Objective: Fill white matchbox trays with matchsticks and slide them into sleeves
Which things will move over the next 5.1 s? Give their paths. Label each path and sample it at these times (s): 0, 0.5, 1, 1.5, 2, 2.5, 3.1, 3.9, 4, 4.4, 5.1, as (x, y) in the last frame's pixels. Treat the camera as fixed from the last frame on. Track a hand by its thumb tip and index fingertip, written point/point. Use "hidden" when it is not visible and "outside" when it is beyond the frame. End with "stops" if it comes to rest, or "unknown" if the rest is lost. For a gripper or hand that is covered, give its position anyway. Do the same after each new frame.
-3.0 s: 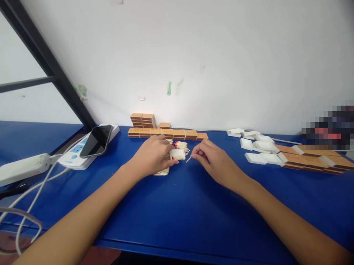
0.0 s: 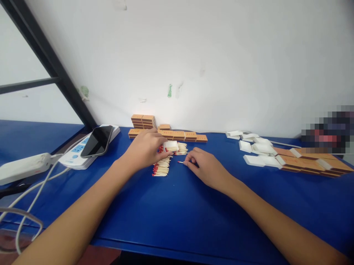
white matchbox tray: (171, 146) (171, 147) (172, 149) (177, 155) (169, 146) (170, 147) (178, 157) (169, 145) (169, 146) (172, 149) (182, 160)
left hand: (171, 152)/(166, 146) (172, 153)/(164, 148) (172, 158)/(165, 151) (178, 163)/(169, 156) (169, 153)/(165, 144) (171, 153)/(164, 148) (179, 164)/(173, 157) (170, 152)/(164, 145) (169, 153)/(164, 145) (172, 157)/(162, 152) (182, 169)/(175, 161)
right hand: (188, 161)/(189, 166) (184, 157)/(183, 156) (189, 155)/(189, 158) (190, 150)/(188, 152) (190, 155)/(190, 158) (186, 157)/(186, 159) (182, 154)/(182, 155) (187, 156)/(187, 158) (190, 158)/(190, 161) (196, 163)/(197, 167) (189, 159)/(189, 161)

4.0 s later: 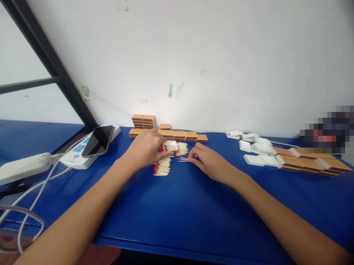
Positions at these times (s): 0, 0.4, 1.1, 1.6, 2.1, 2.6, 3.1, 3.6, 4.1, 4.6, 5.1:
white matchbox tray: (170, 146) (173, 149) (183, 160) (176, 150) (176, 151) (180, 157) (172, 147) (172, 146) (172, 148) (179, 156) (173, 147)
left hand: (171, 152)/(165, 145) (173, 156)/(164, 152) (184, 168)/(176, 160) (176, 157)/(170, 149) (176, 158)/(167, 152) (180, 165)/(172, 158) (173, 154)/(164, 149) (171, 153)/(165, 147) (171, 154)/(166, 147) (180, 164)/(171, 157) (171, 154)/(165, 147)
right hand: (191, 158)/(191, 161) (197, 163)/(198, 167) (191, 159)/(190, 161) (193, 157)/(194, 162) (188, 163)/(190, 166) (192, 154)/(193, 158) (187, 155)/(189, 156) (186, 157)/(186, 160) (189, 157)/(188, 160) (187, 151)/(186, 153) (189, 156)/(188, 159)

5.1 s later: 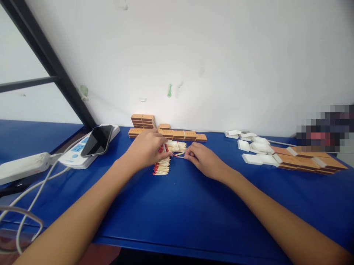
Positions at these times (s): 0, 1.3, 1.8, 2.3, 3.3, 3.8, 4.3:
white matchbox tray: (172, 146) (173, 148) (172, 147) (172, 147) (172, 146) (173, 150) (177, 154)
left hand: (171, 153)/(165, 146) (172, 155)/(164, 150) (172, 154)/(163, 149) (172, 154)/(163, 148) (170, 152)/(163, 147) (172, 157)/(164, 151) (177, 162)/(170, 153)
right hand: (188, 155)/(188, 158) (186, 152)/(183, 153) (184, 155)/(181, 153) (186, 156)/(185, 159) (187, 153)/(185, 154) (191, 150)/(191, 153) (188, 150)/(188, 153)

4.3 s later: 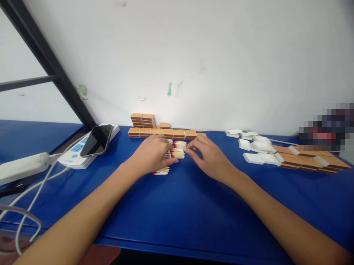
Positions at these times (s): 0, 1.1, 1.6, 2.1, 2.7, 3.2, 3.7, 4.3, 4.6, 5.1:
white matchbox tray: (177, 153) (172, 146) (171, 146) (172, 149) (181, 157) (183, 158) (183, 157) (185, 163) (185, 163) (185, 166)
red-tipped matchstick: hidden (180, 152) (181, 154) (187, 156) (184, 155) hidden hidden hidden hidden hidden
left hand: (177, 161)/(170, 153) (171, 153)/(165, 146) (171, 153)/(164, 146) (172, 157)/(162, 152) (182, 165)/(175, 157) (185, 166)/(175, 160) (186, 166)/(175, 160) (188, 171)/(178, 163) (188, 171)/(180, 163) (188, 178)/(181, 164)
right hand: (188, 150)/(188, 153) (186, 152)/(184, 152) (187, 153)/(188, 156) (195, 153)/(195, 157) (188, 155)/(189, 158) (188, 156)/(187, 157) (191, 156)/(191, 158) (190, 159)/(190, 160) (190, 162)/(190, 164) (194, 167)/(196, 169)

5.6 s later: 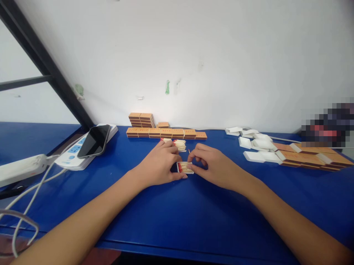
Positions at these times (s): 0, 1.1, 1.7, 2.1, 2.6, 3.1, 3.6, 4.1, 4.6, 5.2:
white matchbox tray: (185, 168) (168, 141) (169, 141) (174, 150) (178, 155) (171, 145) (169, 144) (169, 144) (171, 147) (178, 155)
red-tipped matchstick: (189, 152) (189, 152) (173, 160) (187, 149) hidden hidden hidden hidden hidden hidden
red-tipped matchstick: hidden (177, 153) (177, 153) (177, 153) (177, 153) (177, 153) (177, 152) (178, 151) (186, 147) hidden
left hand: (187, 178)/(180, 165) (171, 150)/(162, 142) (171, 151)/(163, 143) (176, 158)/(168, 149) (182, 166)/(175, 154) (173, 154)/(166, 146) (170, 151)/(163, 143) (170, 151)/(164, 143) (172, 155)/(164, 147) (181, 165)/(174, 155)
right hand: (191, 165)/(191, 165) (187, 153)/(188, 156) (179, 160)/(180, 163) (193, 148)/(193, 152) (185, 157)/(186, 160) (188, 149)/(189, 152) (182, 153)/(183, 154) (184, 152)/(184, 153) (194, 147)/(193, 149) (186, 156)/(185, 160)

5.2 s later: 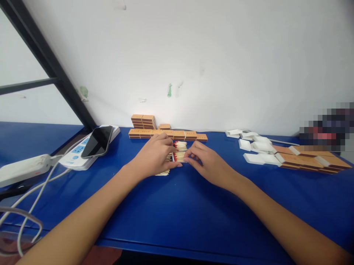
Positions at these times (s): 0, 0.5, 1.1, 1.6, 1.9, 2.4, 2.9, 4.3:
white matchbox tray: (180, 157) (170, 144) (171, 145) (179, 156) (178, 153) (170, 145) (173, 149) (170, 145)
left hand: (183, 166)/(175, 156) (170, 151)/(164, 144) (171, 153)/(165, 145) (181, 165)/(173, 156) (178, 161)/(172, 151) (171, 152)/(165, 145) (174, 157)/(166, 150) (171, 153)/(165, 144)
right hand: (187, 158)/(187, 161) (188, 152)/(185, 152) (187, 153)/(187, 155) (187, 151)/(188, 153) (190, 147)/(187, 148) (186, 153)/(185, 153) (192, 149)/(191, 153) (186, 153)/(185, 154)

